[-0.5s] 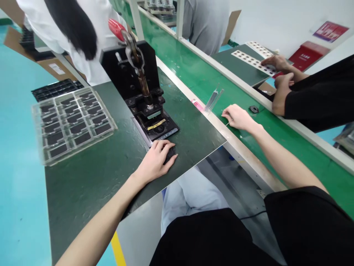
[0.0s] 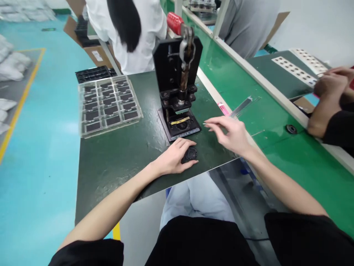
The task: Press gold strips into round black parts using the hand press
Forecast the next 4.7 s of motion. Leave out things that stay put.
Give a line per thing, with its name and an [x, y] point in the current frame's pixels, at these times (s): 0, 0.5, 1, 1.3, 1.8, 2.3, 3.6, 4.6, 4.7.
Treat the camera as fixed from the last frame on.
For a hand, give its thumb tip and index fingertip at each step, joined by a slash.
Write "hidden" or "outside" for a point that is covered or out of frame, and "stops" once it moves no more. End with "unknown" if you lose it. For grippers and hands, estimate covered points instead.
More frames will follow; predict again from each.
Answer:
small thin metal pin: [205, 123] [183, 121] [180, 121] [200, 130] [203, 151] [200, 151] [195, 129] [196, 126] [197, 146]
left hand: [197, 162]/[197, 147] [200, 164]/[200, 151] [200, 164]/[200, 150] [196, 164]/[198, 147] [199, 164]/[196, 147] [200, 165]/[197, 144] [199, 170]/[194, 144] [193, 167]/[195, 144] [193, 167]/[195, 144]
right hand: [211, 124]/[207, 125] [184, 121]/[184, 123] [180, 120]/[182, 122] [200, 129]/[201, 132] [205, 149]/[206, 152] [204, 152]/[204, 155] [197, 131]/[200, 135] [195, 126]/[200, 131] [198, 144]/[202, 149]

